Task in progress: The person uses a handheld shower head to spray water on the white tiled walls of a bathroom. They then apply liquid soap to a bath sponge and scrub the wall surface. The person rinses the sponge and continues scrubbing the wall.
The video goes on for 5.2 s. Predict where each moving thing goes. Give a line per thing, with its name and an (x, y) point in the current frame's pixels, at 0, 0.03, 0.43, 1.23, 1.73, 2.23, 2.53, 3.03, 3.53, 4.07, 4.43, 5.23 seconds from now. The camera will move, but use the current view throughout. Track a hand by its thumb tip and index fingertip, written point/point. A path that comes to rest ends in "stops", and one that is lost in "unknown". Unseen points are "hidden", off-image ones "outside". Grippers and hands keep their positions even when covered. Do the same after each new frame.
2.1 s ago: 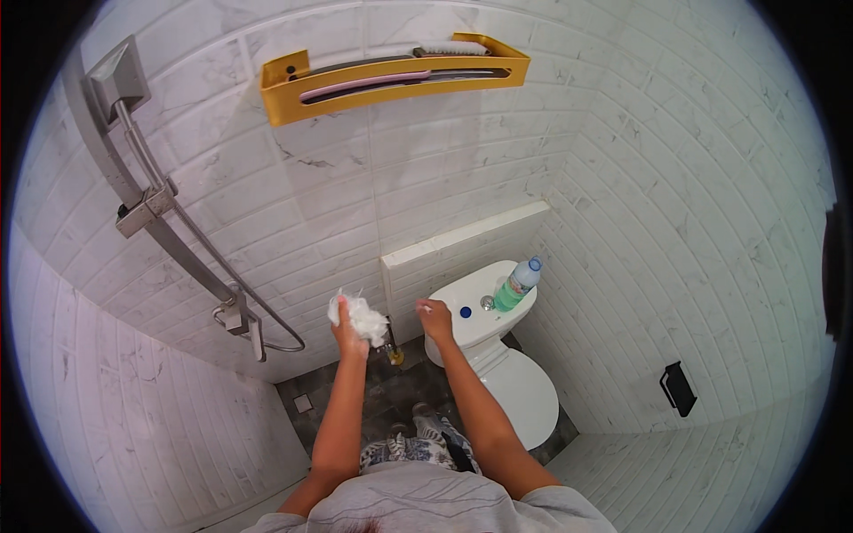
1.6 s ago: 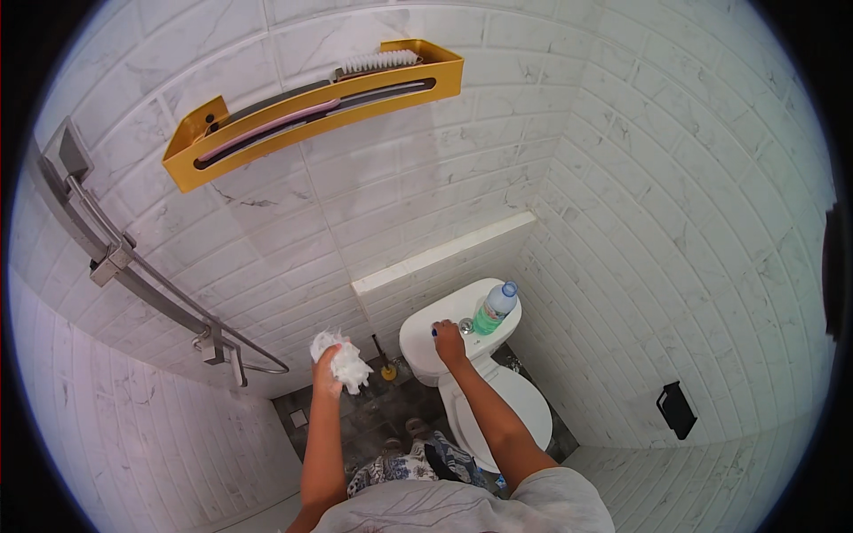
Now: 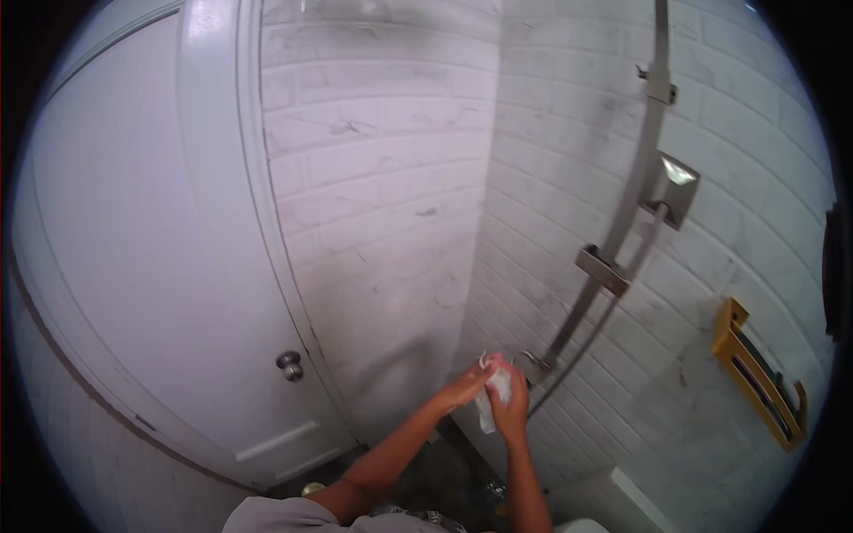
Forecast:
white mesh bath sponge: (496, 389) (491, 371) (307, 174) (322, 126) (350, 186) (471, 133) (351, 166) (432, 126) (406, 157) (404, 239) (348, 247) (389, 238)
left hand: (492, 366)/(496, 354) (477, 354)/(480, 341) (348, 268)/(346, 245) (330, 277)/(336, 272) (319, 267)/(331, 259) (324, 268)/(336, 260) (322, 269)/(331, 262) (323, 270)/(333, 263) (329, 278)/(334, 274) (338, 282)/(335, 254) (340, 297)/(328, 257) (333, 282)/(320, 255)
right hand: (491, 392)/(505, 369) (484, 374)/(499, 351) (310, 185)/(306, 164) (318, 146)/(312, 122) (341, 202)/(346, 182) (463, 140)/(480, 133) (358, 178)/(352, 162) (428, 140)/(443, 127) (396, 170)/(410, 154) (396, 248)/(414, 238) (339, 268)/(348, 253) (379, 250)/(396, 237)

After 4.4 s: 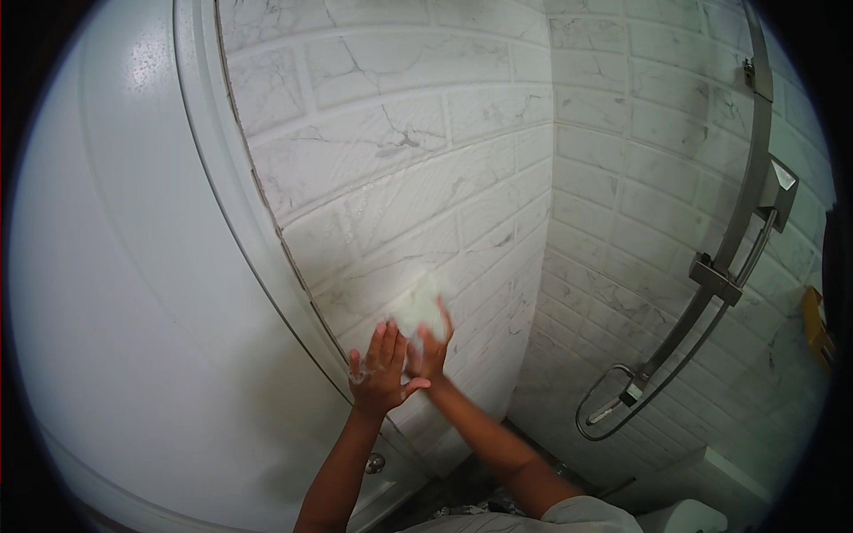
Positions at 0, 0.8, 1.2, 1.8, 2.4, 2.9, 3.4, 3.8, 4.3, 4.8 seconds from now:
white mesh bath sponge: (420, 308) (466, 279) (338, 223) (532, 119) (535, 120) (431, 228) (525, 230) (454, 227) (480, 339) (525, 261)
left hand: (429, 378)/(396, 328) (408, 357)/(383, 328) (386, 351)/(367, 325) (389, 344)/(361, 326) (385, 352)/(362, 335) (395, 352)/(364, 338) (402, 350)/(370, 336) (398, 359)/(368, 342) (395, 365)/(372, 347) (388, 374)/(375, 356)
right hand: (412, 336)/(424, 318) (456, 299)/(475, 277) (350, 260)/(332, 235) (518, 133)/(539, 116) (524, 140)/(543, 119) (439, 262)/(435, 238) (517, 244)/(533, 230) (464, 262)/(458, 245) (479, 346)/(484, 335) (514, 275)/(525, 265)

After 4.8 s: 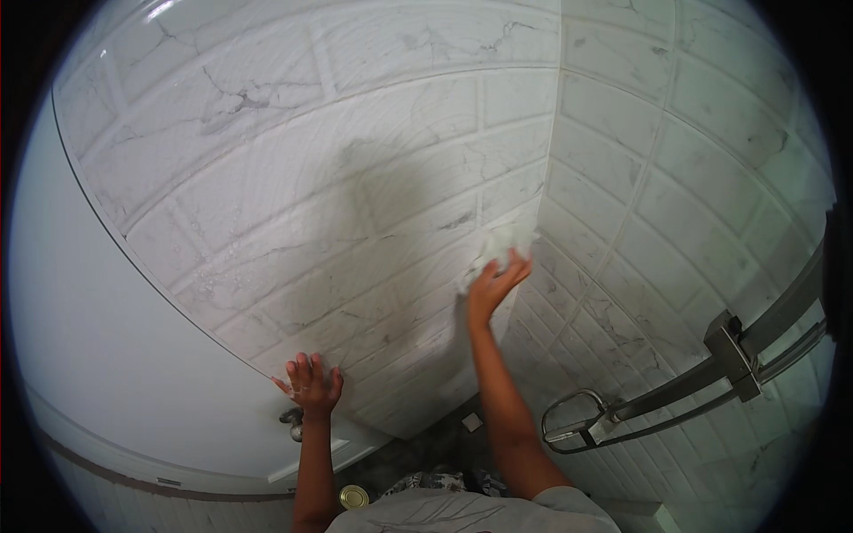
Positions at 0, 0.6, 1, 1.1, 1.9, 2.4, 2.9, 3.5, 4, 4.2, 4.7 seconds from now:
white mesh bath sponge: (503, 252) (506, 290) (437, 326) (474, 321) (486, 266) (418, 315) (324, 330) (297, 258) (224, 222) (109, 72) (209, 197)
left hand: (332, 368)/(312, 353) (329, 371)/(311, 356) (329, 370)/(311, 354) (332, 367)/(315, 351) (338, 370)/(321, 352) (341, 368)/(327, 350) (342, 382)/(318, 360) (376, 374)/(330, 331) (285, 250)/(242, 224) (181, 70)/(123, 34) (258, 236)/(237, 194)
right hand: (486, 268)/(502, 256) (494, 306)/(513, 293) (432, 348)/(441, 329) (470, 327)/(485, 312) (481, 283)/(498, 266) (432, 325)/(430, 312) (351, 345)/(329, 340) (320, 293)/(305, 260) (404, 332)/(404, 303) (395, 343)/(402, 305) (400, 344)/(405, 302)

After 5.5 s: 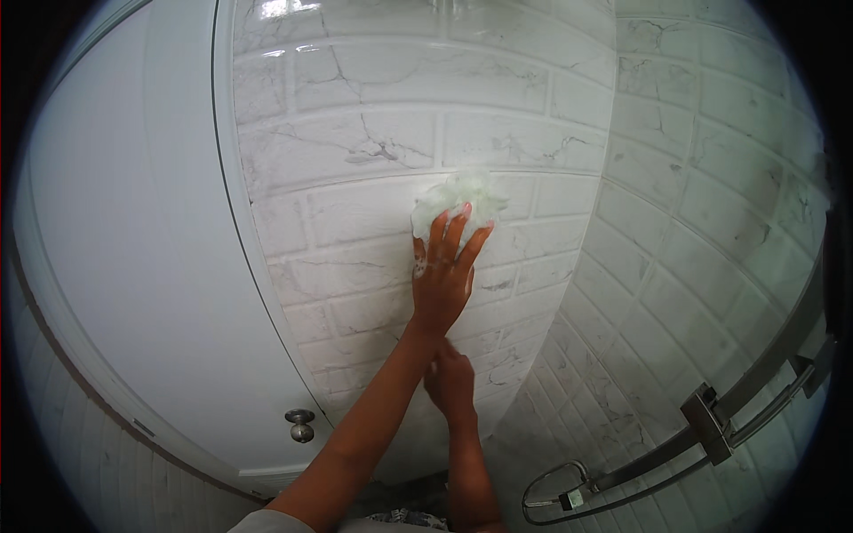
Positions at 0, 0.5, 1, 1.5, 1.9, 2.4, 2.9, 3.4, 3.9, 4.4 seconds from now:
white mesh bath sponge: (457, 209) (472, 142) (424, 323) (462, 377) (416, 186) (479, 252) (495, 73) (338, 103) (506, 130) (348, 91)
left hand: (459, 259)/(483, 228) (482, 210)/(509, 174) (408, 356)/(436, 342) (452, 399)/(463, 391) (421, 241)/(438, 202) (480, 278)/(500, 268) (493, 117)/(520, 83) (351, 155)/(363, 101) (492, 166)/(533, 137) (379, 131)/(379, 81)
right hand: (427, 357)/(435, 325) (478, 372)/(497, 352) (507, 386)/(516, 371) (508, 397)/(515, 384) (498, 395)/(501, 382) (493, 393)/(492, 383) (472, 393)/(470, 384) (477, 389)/(474, 382) (475, 393)/(472, 385) (452, 393)/(450, 386)

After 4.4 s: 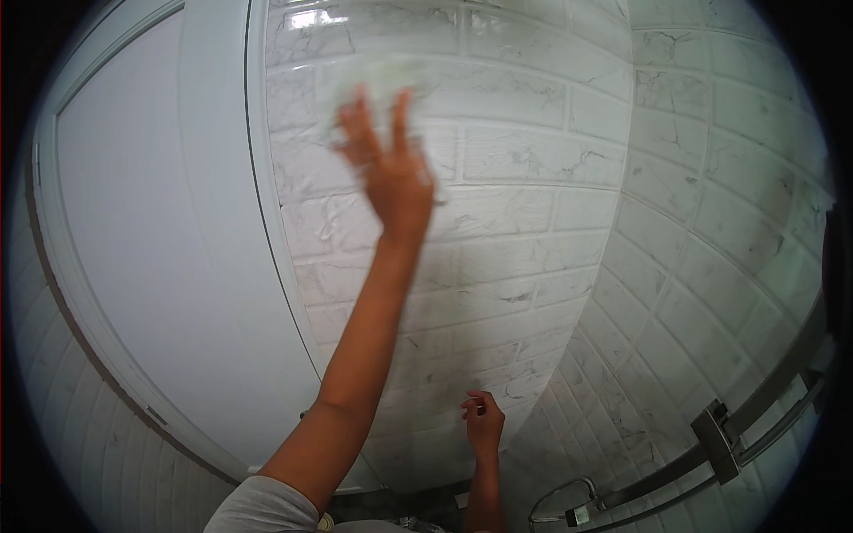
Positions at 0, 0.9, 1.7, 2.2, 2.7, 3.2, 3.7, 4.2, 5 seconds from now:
white mesh bath sponge: (380, 103) (482, 197) (451, 235) (342, 293) (402, 423) (419, 317) (435, 395) (484, 384) (492, 311)
left hand: (409, 142)/(409, 95) (477, 246)/(506, 218) (451, 285)/(472, 253) (356, 341)/(358, 307) (401, 439)/(410, 435) (423, 355)/(443, 341) (440, 418)/(449, 410) (476, 406)/(492, 397) (481, 353)/(497, 317)
right hand: (470, 402)/(469, 395) (470, 408)/(467, 400) (479, 410)/(477, 401) (474, 407)/(471, 400) (485, 408)/(482, 402) (500, 417)/(499, 409) (515, 427)/(514, 418) (517, 430)/(517, 422) (499, 378)/(513, 358)

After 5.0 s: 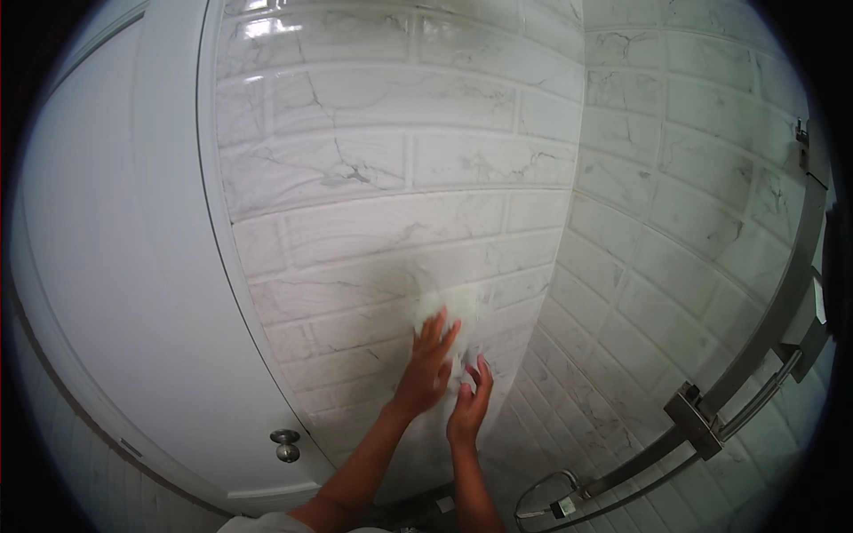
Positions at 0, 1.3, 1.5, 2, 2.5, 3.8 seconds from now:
white mesh bath sponge: (448, 317) (568, 155) (463, 190) (551, 225) (411, 269) (433, 418)
left hand: (441, 360)/(454, 323) (325, 382)/(312, 360) (320, 380)/(306, 359) (309, 389)/(305, 369) (300, 392)/(301, 372) (309, 398)/(309, 376)
right hand: (462, 382)/(474, 362) (559, 168)/(576, 154) (456, 226)/(471, 196) (537, 251)/(561, 238) (409, 296)/(418, 269) (437, 413)/(454, 416)

